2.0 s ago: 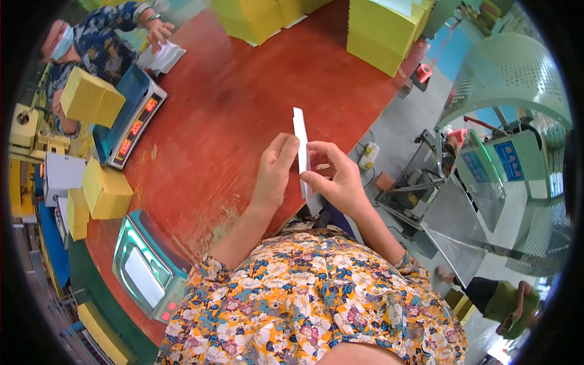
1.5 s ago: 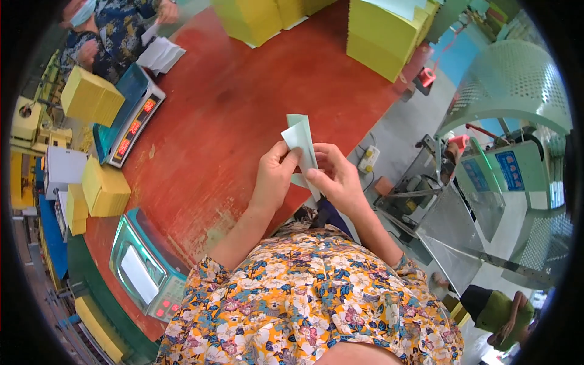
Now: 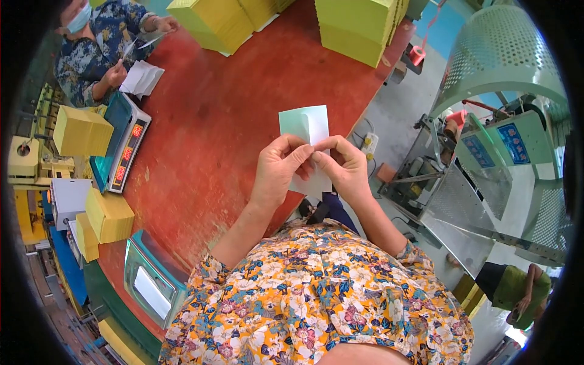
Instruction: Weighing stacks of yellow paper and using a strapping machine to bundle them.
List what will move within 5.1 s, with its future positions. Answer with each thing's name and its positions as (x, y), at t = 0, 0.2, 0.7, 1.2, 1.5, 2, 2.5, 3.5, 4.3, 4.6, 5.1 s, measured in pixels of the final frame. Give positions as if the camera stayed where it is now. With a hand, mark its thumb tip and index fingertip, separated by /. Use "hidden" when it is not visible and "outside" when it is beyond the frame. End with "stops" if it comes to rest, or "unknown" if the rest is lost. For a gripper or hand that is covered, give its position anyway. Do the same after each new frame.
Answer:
stack of yellow paper: (352, 30) (352, 30) (352, 30) (352, 30) (352, 30) (352, 30) (352, 30) (366, 2) (376, 6) (407, 23) (392, 54)
white paper sheet: (312, 141) (313, 142) (313, 145) (315, 146) (317, 150) (317, 142) (318, 82) (229, 180) stops
white paper sheet: (301, 141) (301, 141) (302, 145) (303, 145) (304, 149) (302, 139) (350, 122) (378, 54) (371, 53) (384, 100) (376, 120)
left hand: (308, 147)/(309, 151) (309, 145)/(309, 150) (308, 148)/(307, 151) (309, 148)/(309, 152) (310, 151)/(311, 155) (315, 149)/(312, 151) (280, 97)/(282, 96) outside outside (355, 29)/(366, 22) (357, 55)/(358, 30)
right hand: (315, 155)/(317, 152) (315, 156)/(317, 155) (313, 158)/(315, 157) (313, 161)/(316, 160) (317, 165)/(319, 163) (319, 157)/(322, 152) (365, 124)/(375, 101) (393, 57)/(389, 51) (386, 56)/(383, 50) (397, 99)/(392, 95) (381, 124)/(370, 116)

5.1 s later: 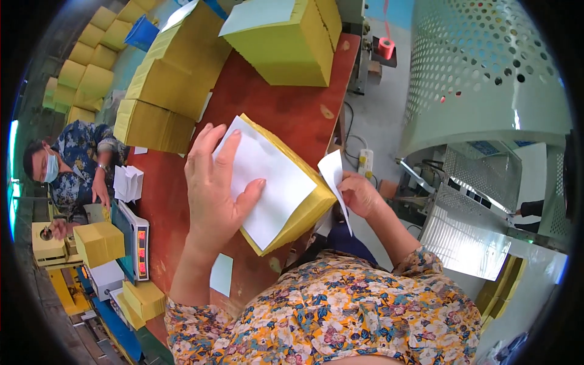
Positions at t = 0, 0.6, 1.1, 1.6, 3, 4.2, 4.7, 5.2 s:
stack of yellow paper: (276, 187) (239, 222) (243, 220) (245, 219) (238, 222) (395, 276) (483, 256) (486, 255)
white paper sheet: (335, 182) (308, 199) (311, 196) (307, 191) (299, 192) (437, 258) (476, 247) (498, 238)
left hand: (256, 179)/(246, 146) (198, 238)/(207, 220) (193, 212)/(204, 200) (192, 207)/(205, 193) (188, 212)/(208, 201) (339, 231)/(357, 223) (457, 234)/(452, 228) (456, 232)/(452, 232)
right hand: (341, 187)/(329, 178) (315, 201)/(299, 189) (311, 204)/(315, 173) (308, 201)/(306, 186) (298, 198)/(296, 184) (429, 270)/(427, 257) (496, 251)/(494, 242) (499, 243)/(493, 237)

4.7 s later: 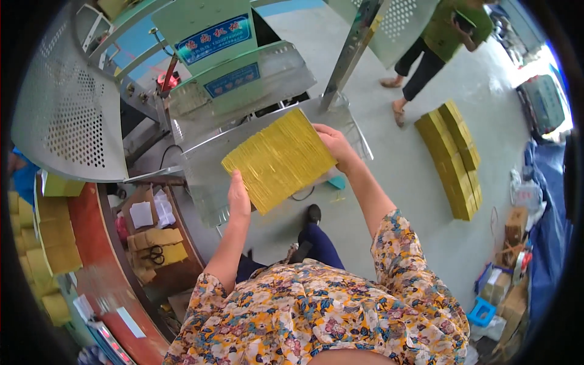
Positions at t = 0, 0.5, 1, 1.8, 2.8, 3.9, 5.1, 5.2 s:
stack of yellow paper: (278, 161) (285, 160) (285, 153) (274, 107) (276, 100) (276, 122) (269, 178) (266, 178)
white paper sheet: (258, 163) (316, 124) (316, 119) hidden hidden hidden (306, 160) (301, 163)
left hand: (231, 174)/(242, 169) (227, 174)/(245, 173) (237, 154)/(254, 156) (231, 114)/(241, 111) (241, 112)/(244, 108) (239, 133)/(248, 127) (229, 178)/(238, 175) (234, 176)/(245, 174)
right hand: (312, 137)/(303, 133) (320, 127)/(311, 129) (321, 125)/(312, 131) (314, 94)/(307, 86) (307, 87)/(304, 77) (303, 111)/(299, 101) (307, 150)/(306, 149) (305, 154)/(303, 153)

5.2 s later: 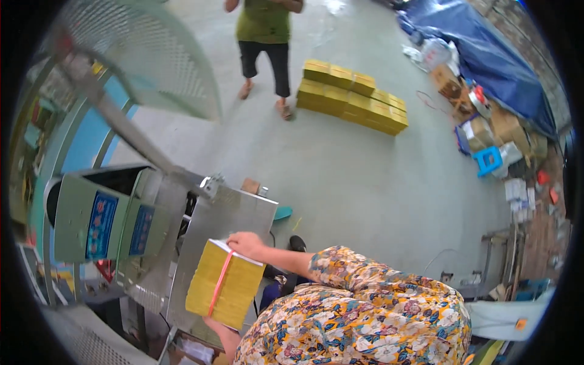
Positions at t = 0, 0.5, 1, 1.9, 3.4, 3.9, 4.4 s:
stack of yellow paper: (224, 284) (315, 231) (382, 161) (400, 98) hidden hidden hidden
white paper sheet: (235, 252) hidden hidden (412, 109) hidden hidden hidden
left hand: (206, 303)/(211, 293) (283, 226)/(288, 222) (372, 135)/(375, 139) (390, 79)/(389, 88) (372, 142)/(370, 148) (397, 224)/(392, 228) (423, 279)/(420, 283)
right hand: (230, 244)/(229, 242) (335, 209)/(328, 206) (392, 161)/(387, 163) (408, 105)/(403, 104) (412, 143)/(412, 145) (377, 159)/(376, 161) (351, 205)/(349, 206)

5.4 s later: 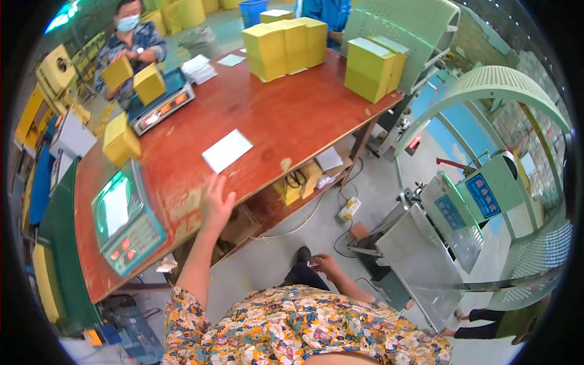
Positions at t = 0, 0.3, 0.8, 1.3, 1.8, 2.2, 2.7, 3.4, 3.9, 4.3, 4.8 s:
stack of yellow paper: (369, 71) (369, 71) (369, 71) (369, 71) (369, 71) (369, 71) (366, 69) (365, 76) (326, 116) (306, 106) (341, 164)
white paper sheet: (227, 151) (227, 151) (232, 149) (243, 135) (331, 166) (370, 112) (373, 102) (366, 110) (344, 167) (340, 153) (374, 194)
left hand: (232, 195)/(222, 179) (241, 167)/(224, 151) (225, 166)/(225, 147) (236, 148)/(237, 131) (324, 176)/(328, 160) (349, 35)/(343, 37) (357, 39)/(350, 38) (365, 50)/(361, 51) (340, 82)/(356, 76) (288, 72)/(289, 72) (307, 129)/(319, 129)
right hand: (315, 259)/(312, 258) (317, 205)/(312, 207) (281, 212)/(278, 213) (277, 189)/(270, 189) (335, 174)/(333, 172) (382, 105)/(379, 101) (381, 97)/(385, 92) (377, 108)/(380, 105) (342, 166)/(339, 158) (338, 151)/(335, 140) (374, 198)/(371, 181)

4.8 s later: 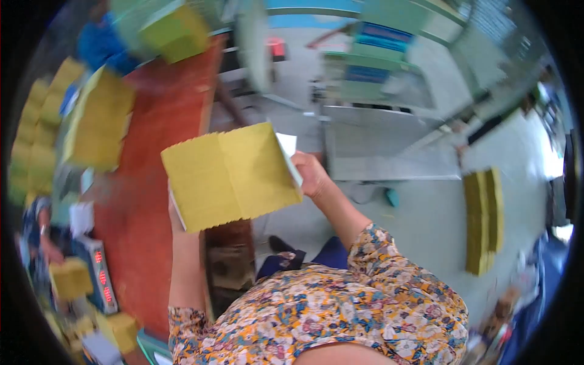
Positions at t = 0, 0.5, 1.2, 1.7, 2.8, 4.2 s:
stack of yellow paper: (232, 175) (400, 149) (396, 153) (402, 150) (419, 115) (429, 117)
white paper sheet: (288, 157) (426, 145) (425, 155) (421, 135) hidden hidden
left hand: (177, 183)/(185, 168) (367, 141)/(368, 137) (359, 146)/(362, 145) (364, 136)/(371, 139) (402, 141)/(395, 132) (405, 149)/(394, 133)
right hand: (291, 165)/(273, 153) (429, 151)/(419, 140) (422, 149)/(417, 139) (426, 147)/(421, 142) (446, 121)/(440, 111) (425, 102)/(424, 80)

